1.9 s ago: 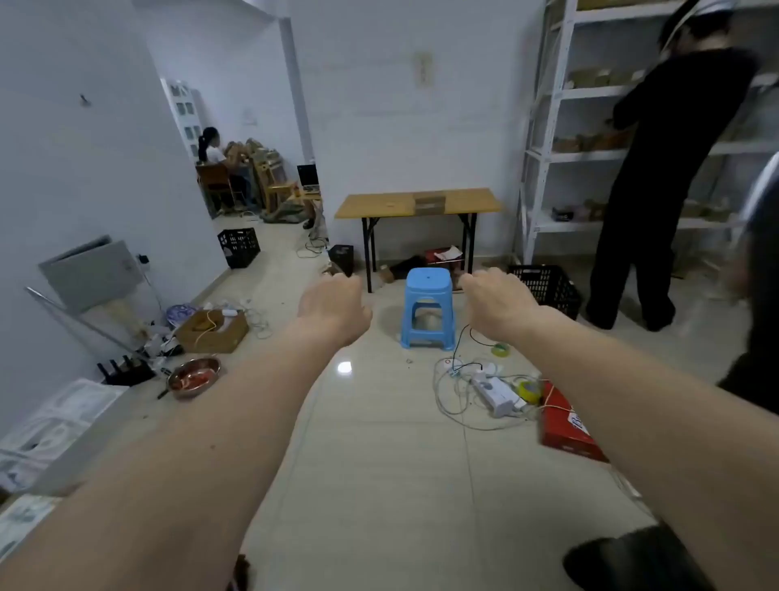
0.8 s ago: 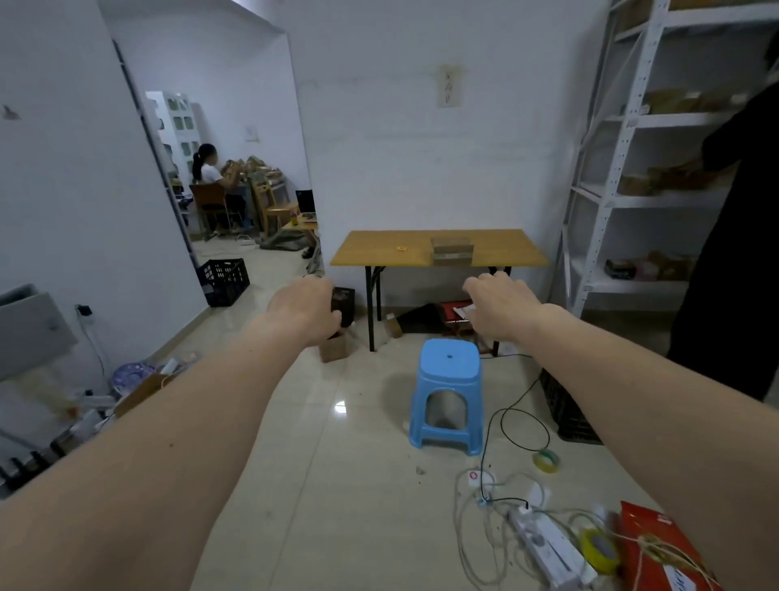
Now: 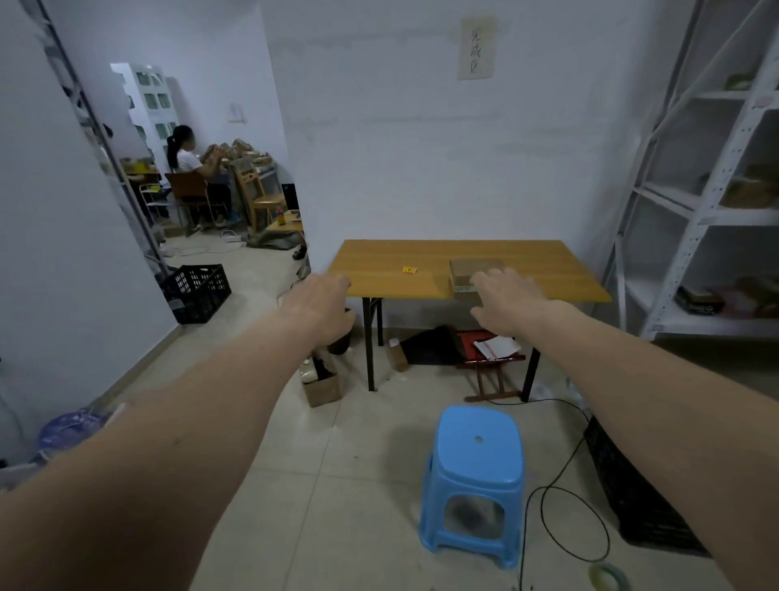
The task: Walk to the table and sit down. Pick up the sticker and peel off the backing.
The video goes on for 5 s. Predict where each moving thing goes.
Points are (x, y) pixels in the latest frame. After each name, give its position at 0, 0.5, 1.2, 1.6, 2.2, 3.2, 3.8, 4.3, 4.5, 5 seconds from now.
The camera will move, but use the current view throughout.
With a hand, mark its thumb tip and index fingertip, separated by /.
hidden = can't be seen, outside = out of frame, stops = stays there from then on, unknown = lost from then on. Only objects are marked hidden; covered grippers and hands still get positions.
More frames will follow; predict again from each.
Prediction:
left hand: (349, 308)/(345, 291) (336, 238)/(334, 225) (387, 201)/(387, 193) (424, 205)/(425, 200) (456, 211)/(457, 205) (440, 239)/(440, 235) (406, 275)/(404, 271) (408, 274)/(407, 266) (401, 273)/(400, 268) (408, 272)/(402, 272)
right hand: (475, 303)/(478, 285) (415, 244)/(419, 237) (433, 216)/(436, 209) (456, 213)/(461, 206) (476, 215)/(481, 209) (467, 233)/(465, 232) (417, 277)/(415, 278) (421, 274)/(420, 268) (420, 279)/(419, 276) (416, 279)/(413, 273)

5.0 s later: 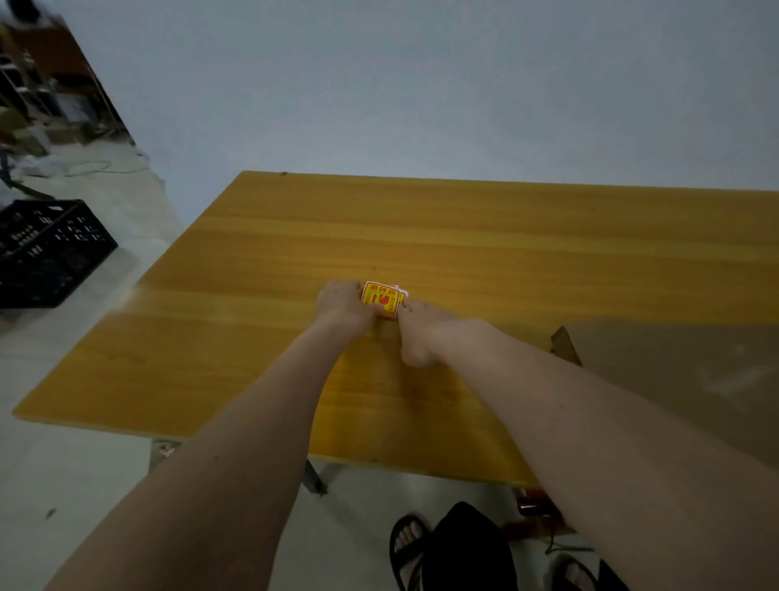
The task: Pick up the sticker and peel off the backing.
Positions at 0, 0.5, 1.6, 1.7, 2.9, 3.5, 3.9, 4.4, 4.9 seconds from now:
yellow and red fragile sticker: (382, 297) (382, 296) (436, 261) (485, 261) (772, 404) (743, 476) (750, 482) outside (772, 509)
taped brown cardboard box: (694, 390) (694, 390) (694, 390) (694, 390) (719, 363) (716, 377) stops
left hand: (382, 306)/(365, 298) (386, 309)/(361, 287) (422, 285)/(426, 291) (470, 292)/(474, 301) (698, 400)/(727, 347) (721, 486)/(700, 460) (742, 517)/(756, 490) (763, 510)/outside (759, 512)/outside
right hand: (407, 344)/(401, 309) (411, 349)/(396, 310) (435, 286)/(442, 255) (481, 287)/(489, 248) outside (760, 479)/outside (766, 482)/outside outside (775, 494)/outside

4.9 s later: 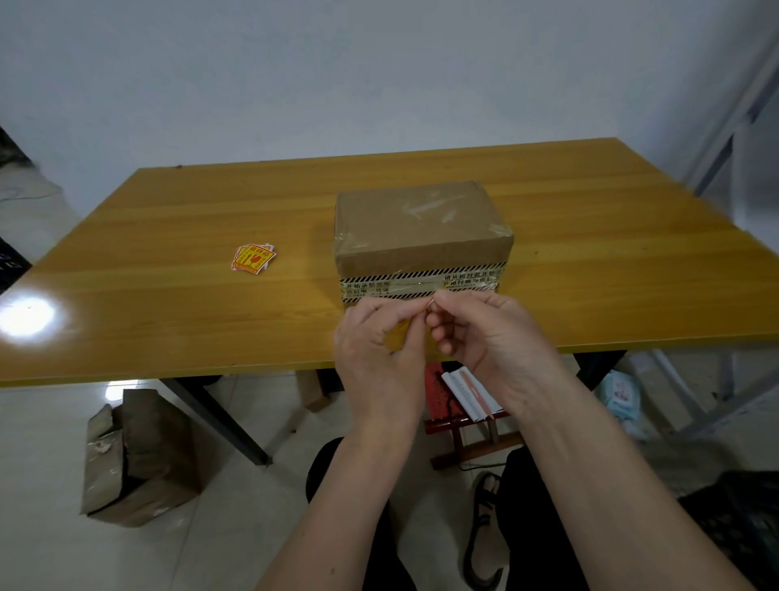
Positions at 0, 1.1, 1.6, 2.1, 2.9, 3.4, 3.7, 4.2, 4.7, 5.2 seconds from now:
left hand: (428, 310)/(434, 291) (435, 315)/(433, 310) (420, 308)/(428, 293) (430, 301)/(441, 296) (426, 304)/(433, 298) (433, 298)/(441, 298) (432, 303)/(441, 298) (432, 302)/(440, 298) (431, 299)/(439, 294) (434, 295)/(443, 290)
right hand: (430, 295)/(428, 308) (432, 300)/(447, 314) (430, 303)/(430, 316) (434, 297)/(431, 308) (429, 302)/(430, 298) (427, 302)/(431, 292) (435, 299)/(434, 296) (436, 301)/(440, 291) (435, 288)/(437, 302) (438, 291)/(435, 301)

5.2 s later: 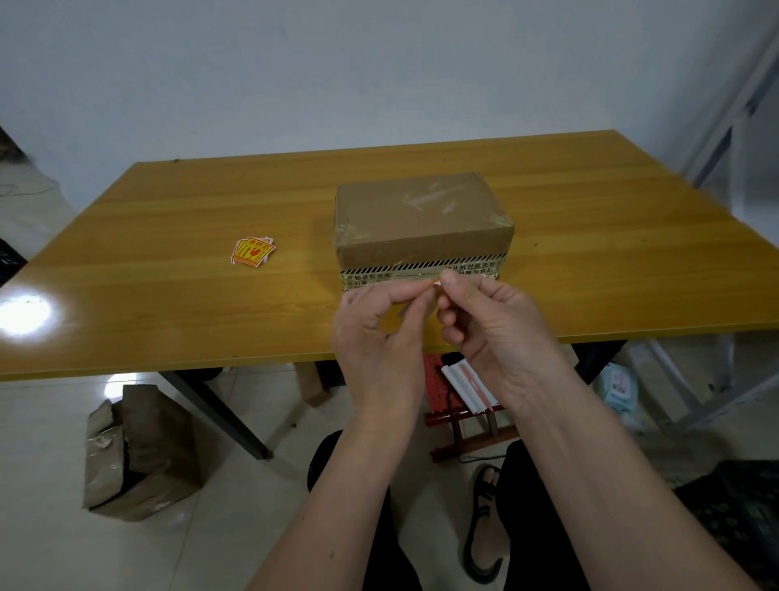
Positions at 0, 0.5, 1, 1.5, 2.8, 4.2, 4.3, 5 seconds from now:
yellow and red fragile sticker: (436, 285) (427, 283) (449, 269) (444, 270) (425, 287) (404, 292) (403, 292) (427, 291)
white sticker backing paper: hidden hidden hidden hidden (441, 279) (439, 285) (442, 285) (498, 290)
left hand: (435, 284)/(444, 278) (428, 284)/(437, 276) (447, 286)/(444, 281) (429, 288)/(434, 289) (405, 291)/(410, 289) (381, 294)/(385, 294) (380, 295)/(384, 293) (402, 297)/(404, 297)
right hand: (439, 279)/(436, 290) (428, 285)/(427, 287) (434, 291)/(434, 297) (432, 292)/(433, 296) (444, 290)/(446, 291) (456, 285)/(458, 285) (459, 285)/(463, 285) (514, 293)/(519, 292)

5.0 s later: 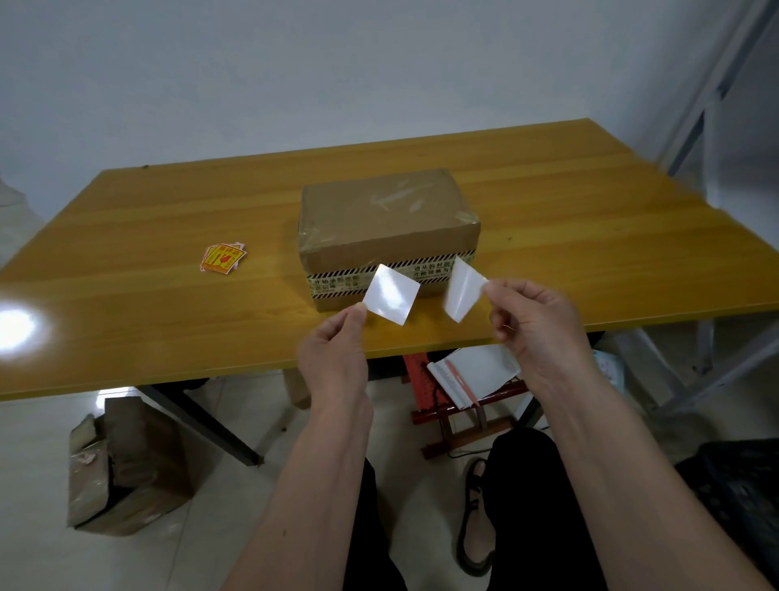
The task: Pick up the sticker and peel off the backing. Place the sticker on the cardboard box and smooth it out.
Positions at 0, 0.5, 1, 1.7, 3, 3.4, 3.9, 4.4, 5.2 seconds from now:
yellow and red fragile sticker: (392, 294) (448, 279) (413, 275) (327, 168) (314, 147) (317, 167) (326, 192) (315, 187) (317, 186)
white sticker backing paper: (464, 289) (495, 291) hidden hidden hidden hidden hidden (473, 261) (473, 261)
left hand: (367, 301)/(369, 300) (416, 289)/(410, 295) (392, 284)/(388, 288) (288, 182)/(296, 179) (313, 168)/(311, 170) (316, 173)/(314, 191) (323, 195)/(315, 211) (320, 213)/(326, 201) (335, 254)/(314, 204)
right hand: (480, 291)/(484, 290) (498, 292)/(503, 283) (438, 281)/(440, 279) (355, 170)/(364, 176) (349, 163)/(362, 170) (349, 176)/(351, 185) (348, 193)/(358, 202) (346, 190)/(346, 190) (325, 220)/(327, 185)

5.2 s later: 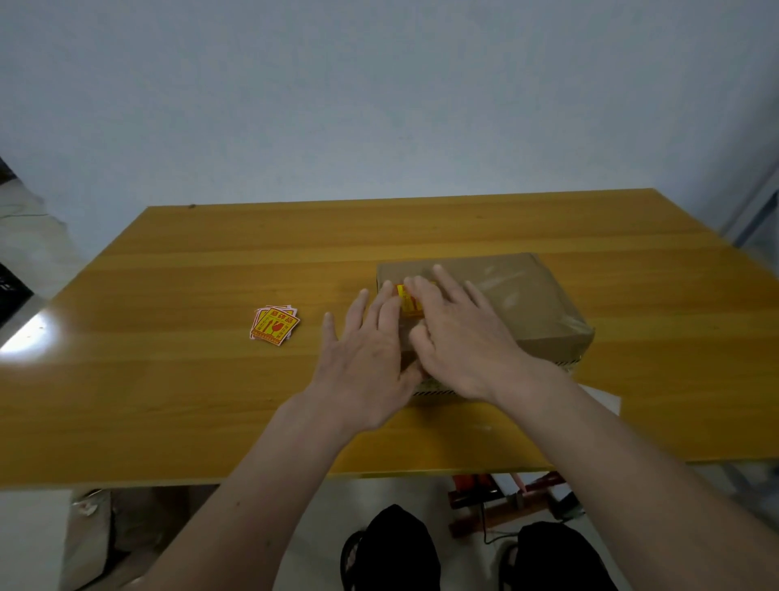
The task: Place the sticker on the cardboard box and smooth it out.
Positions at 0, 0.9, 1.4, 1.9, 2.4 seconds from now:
white sticker backing paper: (602, 401) hidden hidden (592, 403) (525, 453)
taped brown cardboard box: (483, 322) (472, 328) (473, 325) (472, 307) (472, 307)
left hand: (422, 355)/(398, 290) (421, 324)/(346, 301) (392, 326)/(398, 335) (387, 319)/(373, 329) (477, 441)/(475, 427)
right hand: (415, 317)/(413, 270) (522, 295)/(540, 266) (550, 315)/(564, 310) (593, 363)/(593, 345) (507, 441)/(507, 454)

